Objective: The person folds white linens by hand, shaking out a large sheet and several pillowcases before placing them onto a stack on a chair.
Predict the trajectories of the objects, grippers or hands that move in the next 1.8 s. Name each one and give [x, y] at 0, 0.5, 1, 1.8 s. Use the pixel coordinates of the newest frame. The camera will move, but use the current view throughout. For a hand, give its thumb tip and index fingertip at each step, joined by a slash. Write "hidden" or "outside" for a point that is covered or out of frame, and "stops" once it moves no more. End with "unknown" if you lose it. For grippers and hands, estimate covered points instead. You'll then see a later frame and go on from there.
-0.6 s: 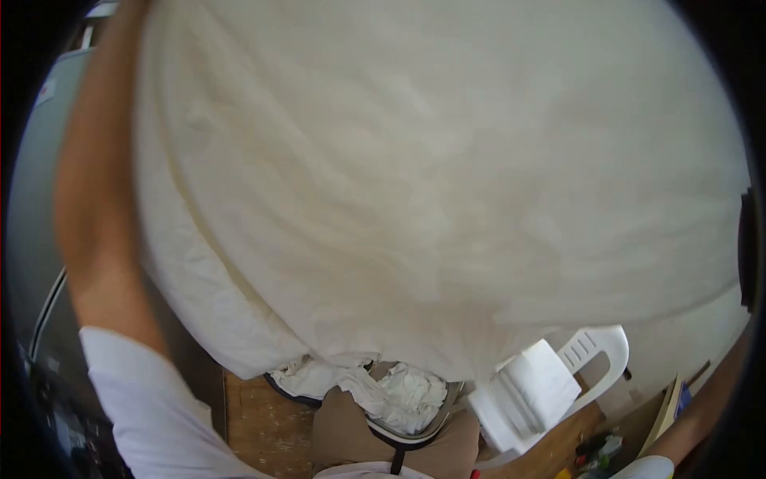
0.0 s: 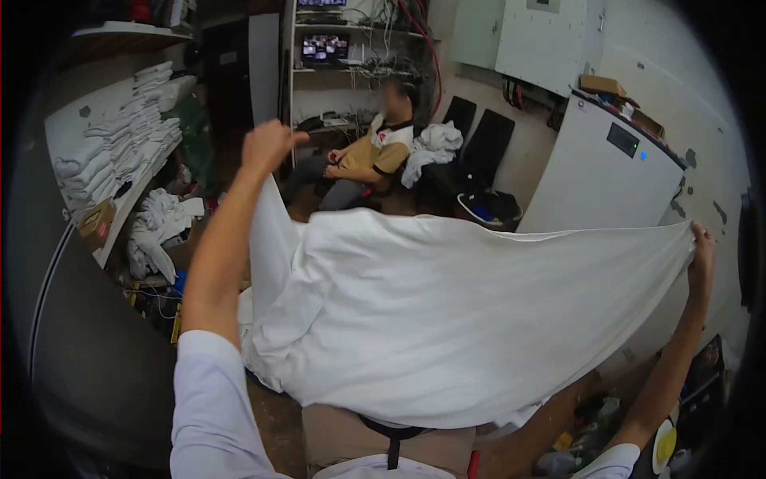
large white sheet: [443, 314] [386, 364] [360, 350] [336, 379]
left hand: [308, 138]/[284, 138] [370, 273]/[369, 263] [374, 352]/[377, 343] [121, 451]/[109, 431]
right hand: [694, 223]/[690, 223] [417, 356]/[399, 334] [382, 356]/[387, 348] [377, 304]/[377, 301]

